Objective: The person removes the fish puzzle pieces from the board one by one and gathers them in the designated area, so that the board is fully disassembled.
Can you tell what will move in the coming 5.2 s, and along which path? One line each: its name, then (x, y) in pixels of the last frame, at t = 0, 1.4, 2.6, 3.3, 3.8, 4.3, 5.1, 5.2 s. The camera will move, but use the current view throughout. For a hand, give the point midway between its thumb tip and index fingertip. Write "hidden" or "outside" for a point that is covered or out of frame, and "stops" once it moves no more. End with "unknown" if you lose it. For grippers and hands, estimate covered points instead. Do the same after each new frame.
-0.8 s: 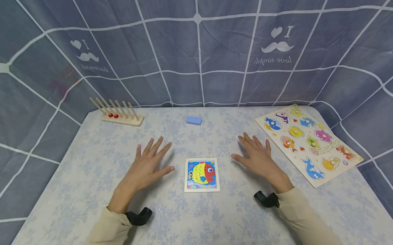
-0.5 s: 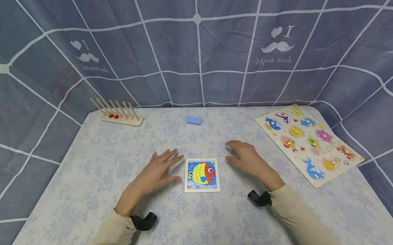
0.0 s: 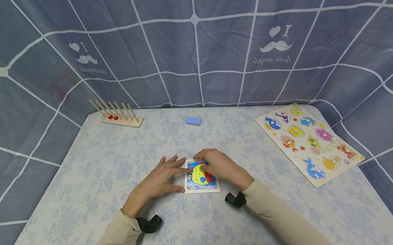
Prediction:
blue corner puzzle piece: (192, 166) (192, 167) (191, 167) (214, 161) (227, 162) (227, 164) hidden hidden
right hand: (195, 164) (190, 167) (187, 167) (210, 158) (223, 160) (225, 161) (211, 160) (205, 162)

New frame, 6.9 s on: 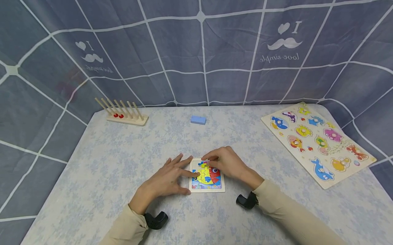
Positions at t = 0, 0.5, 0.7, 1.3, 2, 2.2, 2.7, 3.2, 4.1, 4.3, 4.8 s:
yellow, blue and pink edge puzzle piece: (204, 165) (220, 160) (233, 162) (245, 162) stops
right hand: (203, 162) (219, 157) (232, 158) (244, 159) (245, 161) (245, 161) (233, 158) (211, 161) stops

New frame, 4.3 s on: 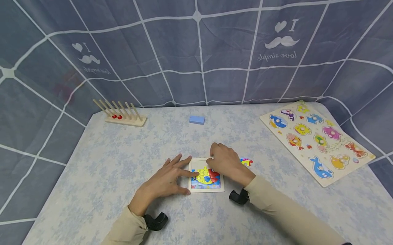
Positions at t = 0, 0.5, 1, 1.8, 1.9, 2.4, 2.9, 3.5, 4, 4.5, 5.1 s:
red and blue corner puzzle piece with fish eye: hidden (213, 167) (213, 166) (243, 162) (249, 162) (258, 163) stops
right hand: (209, 159) (209, 162) (209, 166) (242, 159) (247, 159) (257, 159) (257, 158) (257, 160) (258, 160) (257, 159) (241, 157)

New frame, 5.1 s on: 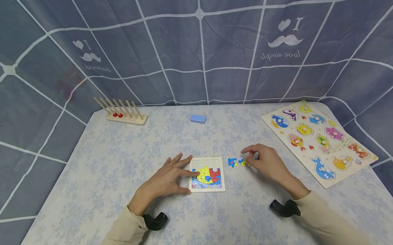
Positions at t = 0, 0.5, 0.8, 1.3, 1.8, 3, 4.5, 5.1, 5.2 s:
blue and yellow puzzle piece with fish tail: (196, 176) (196, 176) (196, 176) (197, 174) (197, 174) (197, 171) (234, 174) stops
right hand: (242, 157) (201, 172) (199, 174) (200, 174) (199, 175) (195, 168) (233, 173) stops

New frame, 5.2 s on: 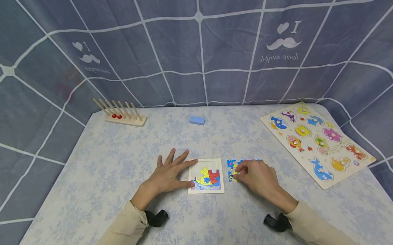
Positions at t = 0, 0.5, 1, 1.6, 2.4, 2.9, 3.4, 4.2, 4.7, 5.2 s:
yellow puzzle piece with fish body and blue fin: (204, 176) (204, 176) (204, 176) (204, 176) (206, 175) (206, 175) (205, 176) (205, 177) (225, 174) (240, 174)
right hand: (234, 176) (234, 176) (236, 172) (211, 173) (207, 176) (207, 175) (206, 175) (202, 172) (222, 170) (241, 170)

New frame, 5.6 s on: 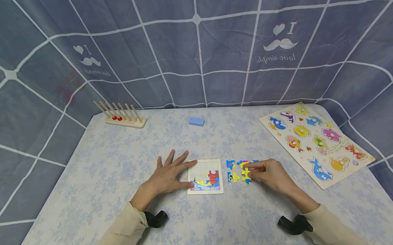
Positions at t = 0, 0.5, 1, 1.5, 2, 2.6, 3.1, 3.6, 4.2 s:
right hand: (244, 171) (247, 173) (248, 175) (241, 172) (221, 173) (215, 177) (213, 182) (211, 176) (216, 171)

